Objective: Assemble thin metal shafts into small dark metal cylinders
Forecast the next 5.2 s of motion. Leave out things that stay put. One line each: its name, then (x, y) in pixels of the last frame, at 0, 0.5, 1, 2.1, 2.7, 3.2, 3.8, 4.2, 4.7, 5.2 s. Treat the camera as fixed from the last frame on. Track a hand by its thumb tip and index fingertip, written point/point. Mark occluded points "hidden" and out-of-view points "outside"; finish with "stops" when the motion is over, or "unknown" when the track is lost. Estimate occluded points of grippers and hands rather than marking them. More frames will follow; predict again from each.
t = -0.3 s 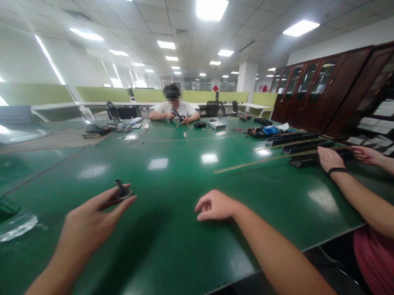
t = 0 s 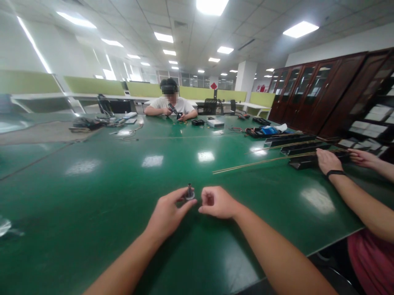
small dark metal cylinder with shaft: (189, 195) (192, 214) (191, 209) (187, 208) stops
left hand: (195, 200)/(195, 190) (194, 216)/(198, 205) (194, 214)/(196, 205) (192, 212)/(194, 203) (195, 214)/(195, 206) (194, 214)/(195, 207) (195, 214)/(195, 206) (194, 214)/(195, 207) (193, 214)/(194, 206) (192, 213)/(193, 205)
right hand: (200, 213)/(205, 207) (200, 219)/(204, 214) (202, 219)/(202, 214) (197, 215)/(195, 206) (200, 213)/(196, 208) (200, 214)/(196, 210) stops

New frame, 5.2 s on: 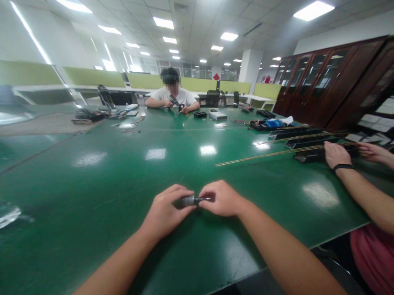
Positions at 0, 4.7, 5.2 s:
right hand: (201, 205)/(199, 204) (199, 217)/(197, 212) (199, 218)/(197, 211)

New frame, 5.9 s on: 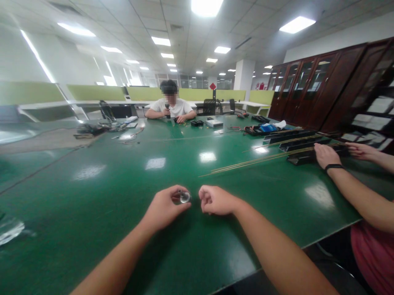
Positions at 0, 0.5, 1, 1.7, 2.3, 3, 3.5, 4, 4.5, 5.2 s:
small dark metal cylinder with shaft: (184, 197) (196, 213) (197, 218) (197, 216) (192, 214) (189, 208) (189, 208) (188, 207) stops
left hand: (191, 204)/(189, 196) (200, 221)/(200, 210) (202, 226)/(200, 215) (202, 225)/(200, 211) (197, 217)/(200, 210) (195, 212)/(196, 202) (195, 212)/(197, 203) (194, 210)/(195, 202) stops
right hand: (205, 211)/(199, 202) (203, 219)/(204, 213) (201, 220)/(204, 215) (203, 219)/(204, 215) (207, 201)/(200, 198) (198, 202)/(196, 202) (197, 209)/(196, 208) (198, 208)/(197, 207) stops

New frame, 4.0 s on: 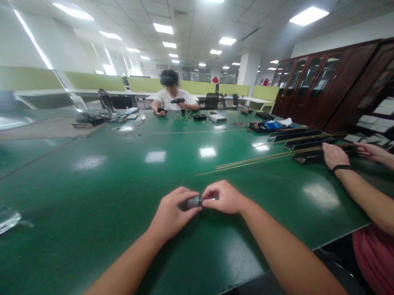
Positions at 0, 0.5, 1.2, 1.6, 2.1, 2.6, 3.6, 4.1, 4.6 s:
small dark metal cylinder with shaft: (193, 202) (192, 202) (190, 201) (190, 199) (188, 199) (187, 197) (132, 195) hidden hidden
left hand: (199, 206)/(201, 198) (198, 206)/(199, 197) (197, 204)/(198, 196) (196, 204)/(197, 195) (195, 203)/(196, 193) (194, 202)/(195, 192) (143, 198)/(135, 192) unknown
right hand: (203, 205)/(202, 203) (203, 207)/(203, 203) (204, 205)/(204, 202) (205, 204)/(206, 200) (206, 202)/(207, 199) (208, 201)/(208, 198) (208, 207)/(206, 203) (206, 214)/(205, 209) (204, 218)/(205, 216)

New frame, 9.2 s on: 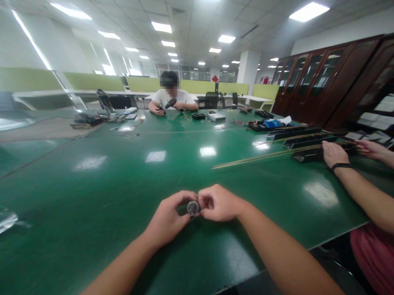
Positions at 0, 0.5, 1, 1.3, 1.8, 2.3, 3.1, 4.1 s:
small dark metal cylinder with shaft: (192, 208) (191, 206) (191, 210) (190, 209) (191, 209) (191, 207) (188, 205) (184, 202)
right hand: (204, 214)/(204, 212) (204, 213)/(204, 211) (204, 197)/(201, 202) (203, 194)/(203, 202) (201, 204)/(199, 206) (201, 209)/(200, 208) (202, 207)/(202, 204) (202, 204)/(204, 200)

